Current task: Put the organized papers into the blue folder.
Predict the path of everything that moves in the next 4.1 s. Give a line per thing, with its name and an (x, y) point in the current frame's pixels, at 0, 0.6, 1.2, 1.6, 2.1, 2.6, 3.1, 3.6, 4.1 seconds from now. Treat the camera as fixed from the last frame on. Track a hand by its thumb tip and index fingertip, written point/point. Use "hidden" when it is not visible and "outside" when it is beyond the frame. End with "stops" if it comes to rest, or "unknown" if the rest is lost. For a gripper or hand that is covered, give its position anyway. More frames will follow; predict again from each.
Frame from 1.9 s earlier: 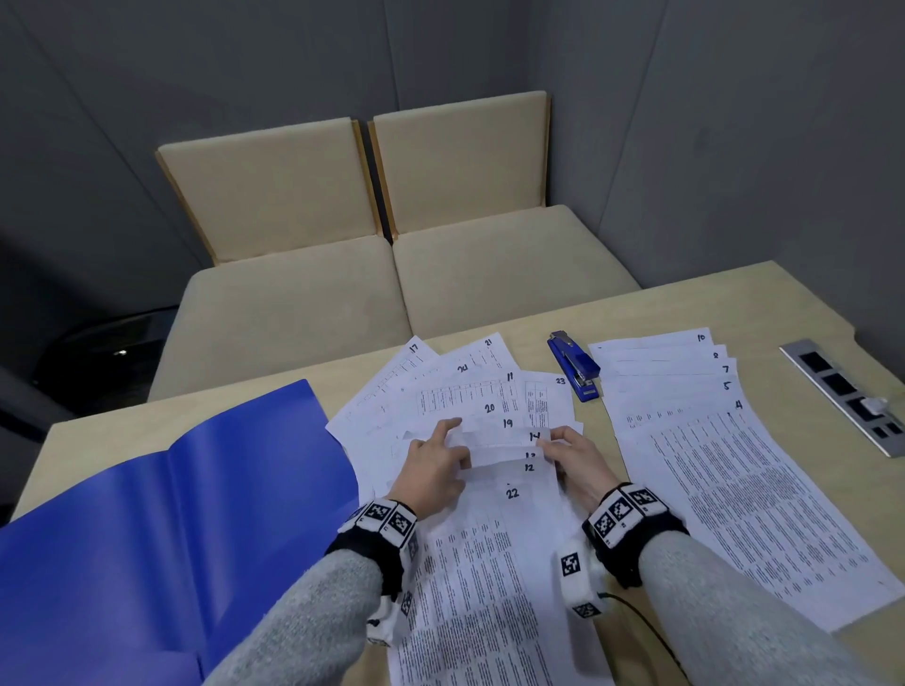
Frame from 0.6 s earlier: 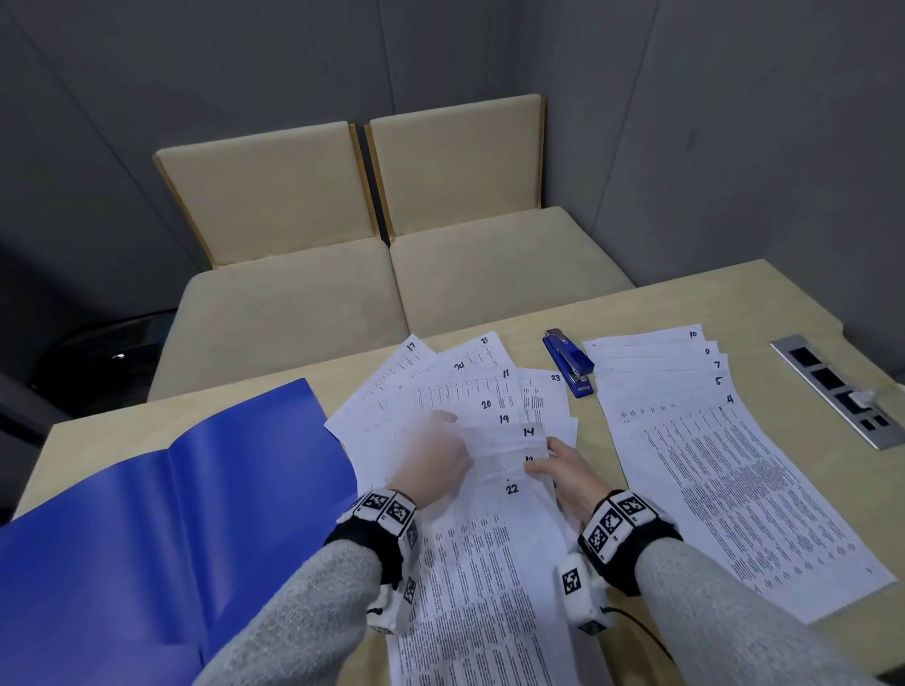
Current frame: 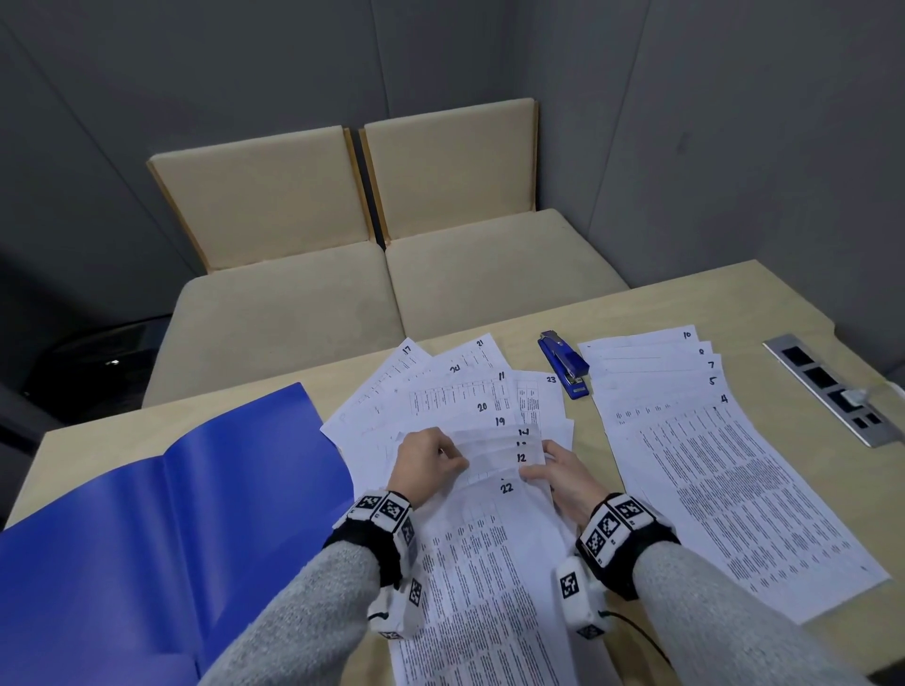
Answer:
printed sheets numbered 12-14: (488, 455) (490, 451) (478, 426) (479, 364) (248, 527) (237, 606) (209, 497) stops
printed sheet numbered 11: (452, 396) (452, 396) (452, 396) (452, 396) (452, 396) (452, 396) (447, 390) (436, 411) (449, 362)
left hand: (466, 459)/(460, 464) (469, 449)/(458, 456) (435, 477)/(396, 441) (424, 390)/(386, 361) (199, 501)/(199, 495) (178, 601)/(132, 601) (395, 411)/(394, 389) (379, 391)/(386, 392) (396, 378)/(393, 380)
right hand: (519, 473)/(520, 450) (520, 469)/(518, 453) (553, 413)/(546, 402) (576, 308)/(575, 286) (494, 437)/(490, 428) (519, 462)/(512, 434) (499, 399)/(507, 394) (505, 448)/(510, 451) (515, 327)/(527, 329)

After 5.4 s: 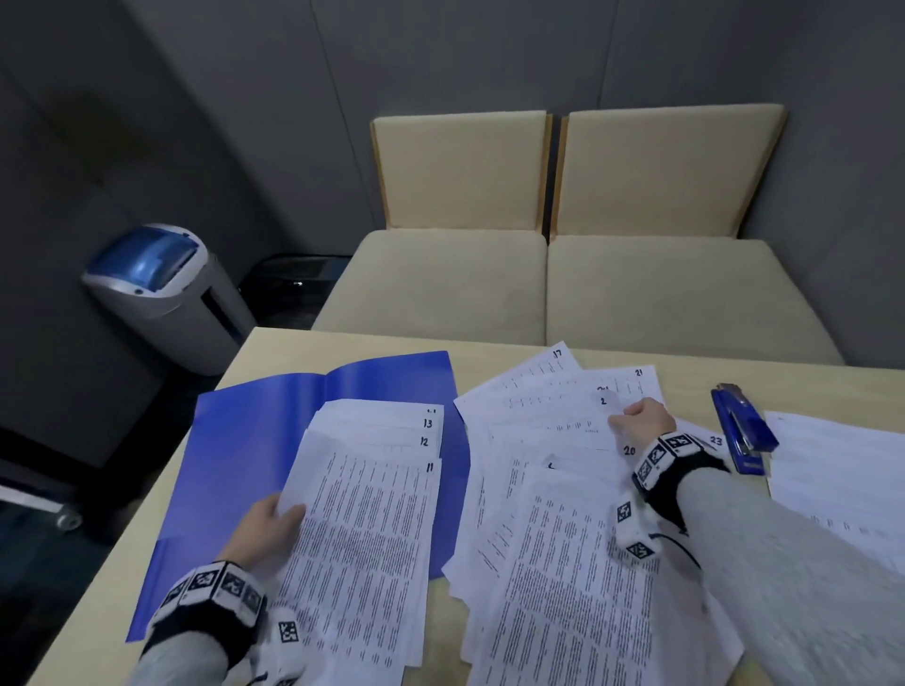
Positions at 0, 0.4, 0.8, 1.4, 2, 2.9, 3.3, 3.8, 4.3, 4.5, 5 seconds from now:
printed sheet numbered 11: (356, 559) (364, 549) (344, 514) stops
printed sheet numbered 2: (552, 421) (571, 412) (585, 447) (604, 434) (591, 443) (677, 454) (904, 475) outside outside outside outside
printed sheet numbered 3: hidden hidden hidden hidden (575, 388) (570, 381) (662, 245) (799, 407) outside (894, 562) (897, 586)
left hand: (302, 508)/(310, 517) (312, 453)/(292, 436) (545, 445)/(542, 392) (572, 443)/(554, 433) (545, 390)/(516, 406) (516, 401)/(521, 408) (570, 255)/(574, 267) (777, 428)/(715, 421) (778, 461)/(767, 495) (755, 490)/(748, 522) (681, 504)/(677, 531)
right hand: (615, 423)/(623, 418) (623, 404)/(637, 411) (633, 446)/(639, 455) (653, 439)/(664, 449) (670, 430)/(676, 444) (754, 421)/(770, 427) outside outside outside outside outside

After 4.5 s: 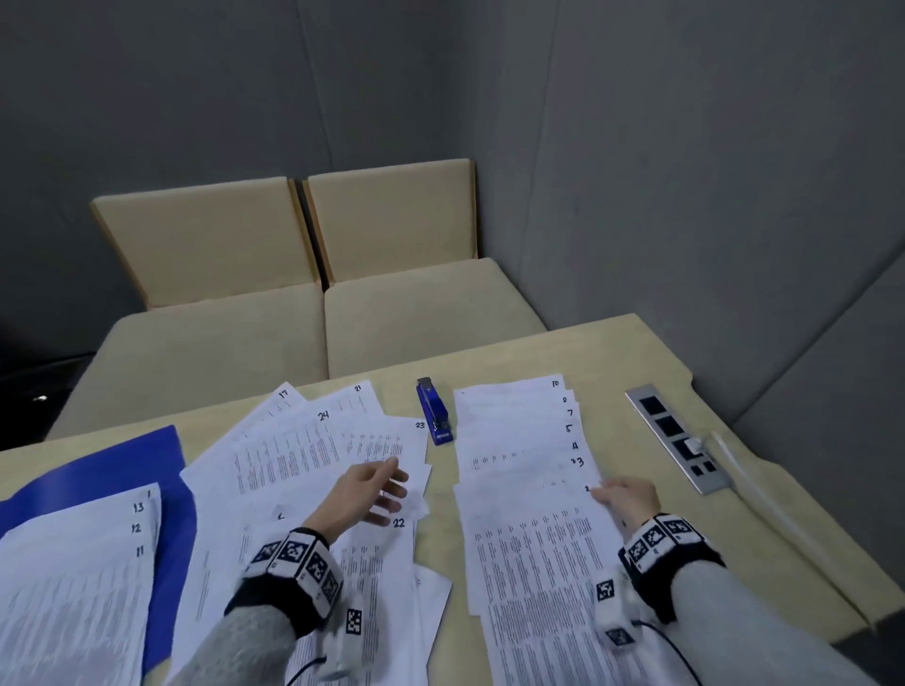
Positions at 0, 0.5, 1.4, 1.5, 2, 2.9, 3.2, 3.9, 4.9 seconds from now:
printed sheet numbered 2: (544, 587) (526, 581) stops
printed sheet numbered 15: hidden hidden hidden hidden (260, 547) (244, 547) (247, 544) (301, 510) (294, 502)
printed sheet numbered 22: (375, 608) (375, 608) (347, 652) (339, 653) (334, 654) (318, 665) (328, 656) (337, 647) (308, 643)
printed sheet numbered 19: hidden hidden (316, 500) (316, 500) (313, 514) (296, 511) (296, 511) hidden hidden
left hand: (396, 456)/(405, 482) (364, 488)/(370, 512) (296, 544)/(292, 544) (303, 538)/(292, 539) (258, 515)/(258, 518) (242, 531)/(233, 527) (240, 551)/(237, 547) (269, 524)/(262, 512) (241, 516)/(246, 520)
right hand: (594, 500)/(599, 490) (580, 483)/(603, 467) (392, 535)/(392, 534) (388, 540)/(389, 541) (381, 548)/(384, 551) (385, 557)/(381, 544) (397, 546)/(389, 538) (397, 528)/(386, 522) (379, 517)/(376, 507)

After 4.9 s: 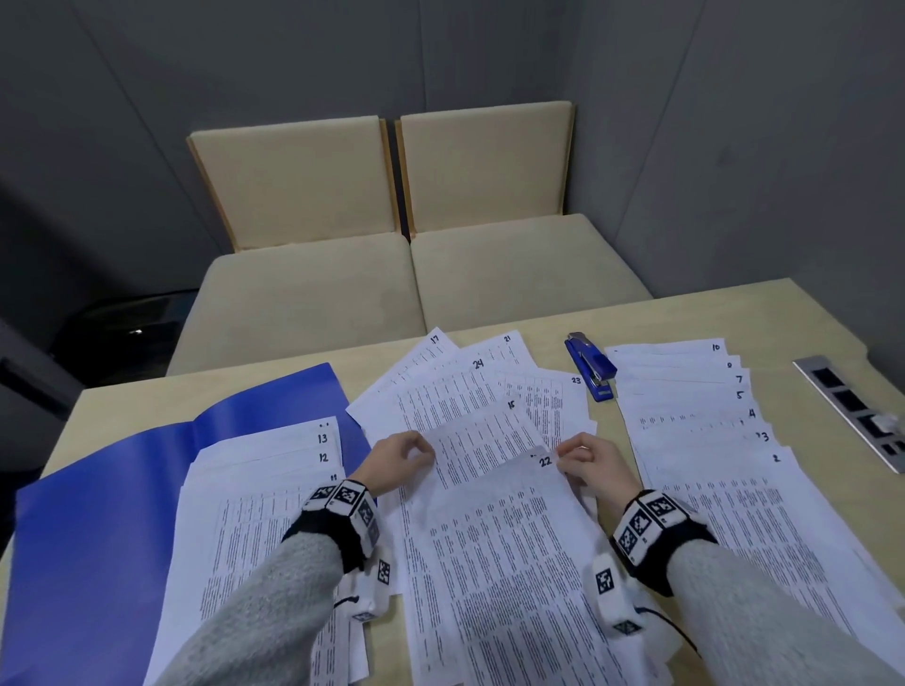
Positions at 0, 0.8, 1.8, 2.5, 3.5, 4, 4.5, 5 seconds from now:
printed sheet numbered 15: (478, 446) (476, 442) (365, 340) (490, 436) (521, 489) (514, 524) (519, 534) (533, 537)
printed sheet numbered 16: hidden (547, 434) (555, 380) (554, 372) (499, 370) (496, 431) (493, 431) (506, 413)
printed sheet numbered 17: (419, 356) (419, 356) (419, 356) (419, 356) (419, 356) (422, 349) (433, 331) (396, 222)
printed sheet numbered 22: (516, 580) (507, 570) (491, 567) stops
left hand: (428, 455)/(432, 459) (410, 459)/(437, 462) (223, 219)/(170, 145) (464, 326)/(453, 325) (395, 362)/(386, 356) (395, 372)/(391, 375) (397, 340)/(389, 347) (306, 192)/(312, 205)
right hand: (561, 467)/(558, 458) (531, 451)/(532, 454) (608, 307)/(610, 316) (571, 322)/(574, 329) (555, 420)/(558, 409) (561, 471)/(557, 468) (561, 474)/(556, 467) (565, 456)/(557, 452)

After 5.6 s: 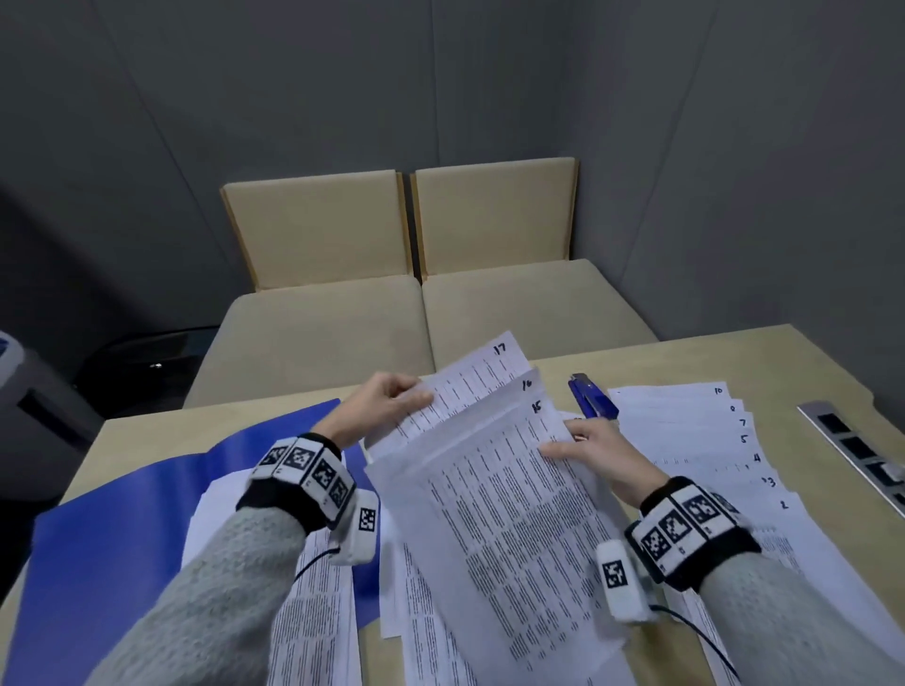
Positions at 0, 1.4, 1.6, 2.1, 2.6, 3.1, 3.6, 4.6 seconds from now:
printed sheets numbered 12-14: (219, 492) (230, 497) (229, 495) (305, 498) (297, 505) (299, 517) (257, 505) (257, 505)
printed sheet numbered 15: (509, 545) (480, 545) (477, 541) (458, 445) (336, 445) (291, 464) (277, 465) (277, 465)
printed sheet numbered 16: (467, 421) (462, 435) (460, 433) (466, 348) (357, 374) (283, 445) stops
printed sheet numbered 17: (460, 385) (449, 418) (449, 417) (458, 324) (355, 345) (281, 426) stops
left hand: (436, 394)/(432, 412) (314, 467)/(321, 466) (323, 470)/(324, 476) (299, 490)/(308, 466) (281, 473)/(288, 472) (282, 483)/(295, 477) (419, 461)/(420, 444) (441, 472)/(425, 480)
right hand: (538, 449)/(534, 445) (513, 479)/(511, 467) (510, 477)/(508, 465) (504, 393)/(500, 380) (381, 416)/(386, 403) (306, 477)/(323, 483) (528, 472)/(518, 468) (557, 498)/(555, 494)

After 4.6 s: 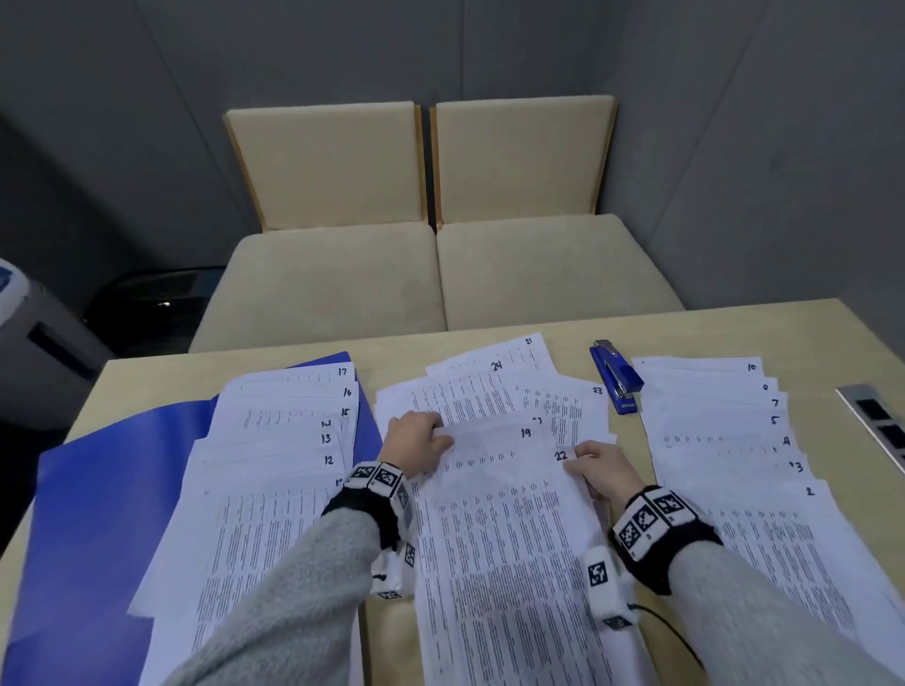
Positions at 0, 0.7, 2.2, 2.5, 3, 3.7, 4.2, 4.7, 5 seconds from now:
printed sheet numbered 19: (488, 450) (478, 440) (503, 479) (495, 476) (513, 481) (543, 542) (533, 536) stops
printed sheet numbered 24: (460, 396) (460, 396) (478, 386) (495, 395) (514, 397) (490, 457) (481, 440) stops
left hand: (450, 436)/(433, 443) (435, 436)/(430, 443) (453, 390)/(444, 349) (457, 397)/(466, 397) (497, 403)/(497, 403) (458, 446)/(474, 457) (440, 365)/(436, 369) (486, 422)/(494, 396) (479, 406)/(474, 397)
right hand: (570, 470)/(568, 465) (577, 485)/(576, 481) (557, 462)/(574, 464) (546, 467)/(570, 463) (557, 468)/(563, 469) (568, 455)/(576, 457) (566, 459)/(568, 461) (566, 470)/(562, 465) (563, 466)/(562, 473)

